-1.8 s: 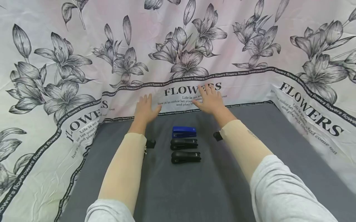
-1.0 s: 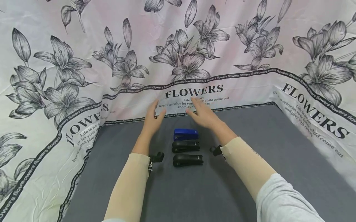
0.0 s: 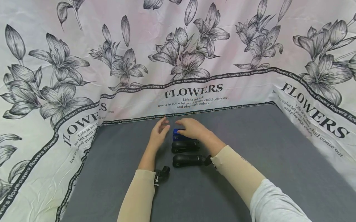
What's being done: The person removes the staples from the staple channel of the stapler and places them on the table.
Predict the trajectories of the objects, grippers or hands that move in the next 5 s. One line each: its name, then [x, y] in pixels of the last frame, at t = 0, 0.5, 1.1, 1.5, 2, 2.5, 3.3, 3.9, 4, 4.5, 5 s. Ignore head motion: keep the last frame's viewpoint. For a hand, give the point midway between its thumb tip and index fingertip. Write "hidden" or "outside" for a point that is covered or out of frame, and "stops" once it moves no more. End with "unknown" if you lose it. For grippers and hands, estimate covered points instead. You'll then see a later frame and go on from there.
blue stapler: [178, 134] [176, 134] [176, 133] [177, 133] [177, 134] [179, 133] [186, 135] [187, 135] stops
left hand: [171, 121] [171, 125] [177, 134] stops
right hand: [179, 126] [178, 132] [178, 132] [178, 132] [178, 133] [179, 129] [187, 123] [193, 121] [195, 121] [201, 119] [207, 119]

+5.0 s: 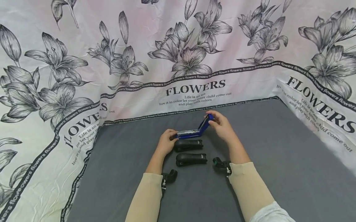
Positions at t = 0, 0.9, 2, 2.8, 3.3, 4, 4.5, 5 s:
right hand: [210, 116] [221, 122] [218, 114] [196, 124] [196, 132] [193, 131] [191, 128] [190, 128]

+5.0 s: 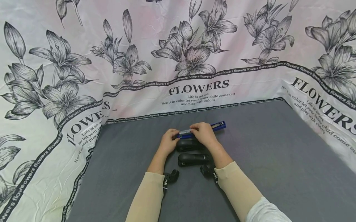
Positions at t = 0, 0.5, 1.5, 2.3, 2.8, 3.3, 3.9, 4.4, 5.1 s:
silver strip of staples: [189, 130] [190, 129] [198, 121] [216, 116] [227, 116] [233, 120] [232, 128] stops
right hand: [193, 128] [194, 126] [204, 119] [223, 115] [233, 114] [239, 118] [238, 125] [237, 127] [236, 119]

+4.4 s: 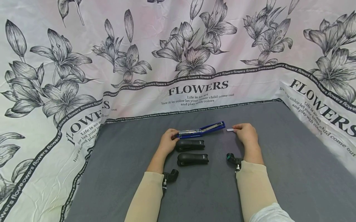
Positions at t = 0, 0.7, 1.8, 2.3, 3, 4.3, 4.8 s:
blue stapler: [195, 133] [195, 133] [193, 133] [187, 135] stops
right hand: [236, 128] [235, 119] [202, 119] [190, 129] [190, 132] [186, 130] [186, 129]

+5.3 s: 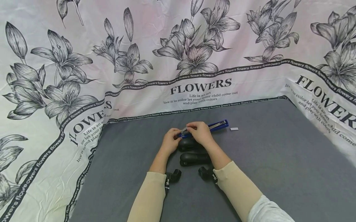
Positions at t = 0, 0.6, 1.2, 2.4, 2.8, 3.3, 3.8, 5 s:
blue stapler: [188, 134] [195, 134] [197, 133] [199, 133] [200, 133] [200, 133] [199, 134] [195, 136]
silver strip of staples: [185, 129] [199, 119] [216, 113] [241, 118] [244, 124] [245, 126] stops
right hand: [190, 127] [205, 117] [222, 112] [248, 117] [250, 122] [251, 125] [252, 125] [205, 117]

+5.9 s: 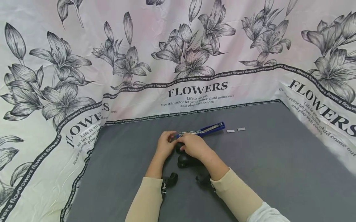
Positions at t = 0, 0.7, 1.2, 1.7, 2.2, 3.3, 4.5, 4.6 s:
black stapler: [181, 148] [181, 146] [191, 145] [195, 146] [197, 146] [197, 146] [188, 147] [188, 147]
left hand: [180, 136] [182, 152] [183, 149] stops
right hand: [181, 145] [181, 145] [191, 133] [213, 130] [226, 134] [211, 127] [196, 145] [196, 146]

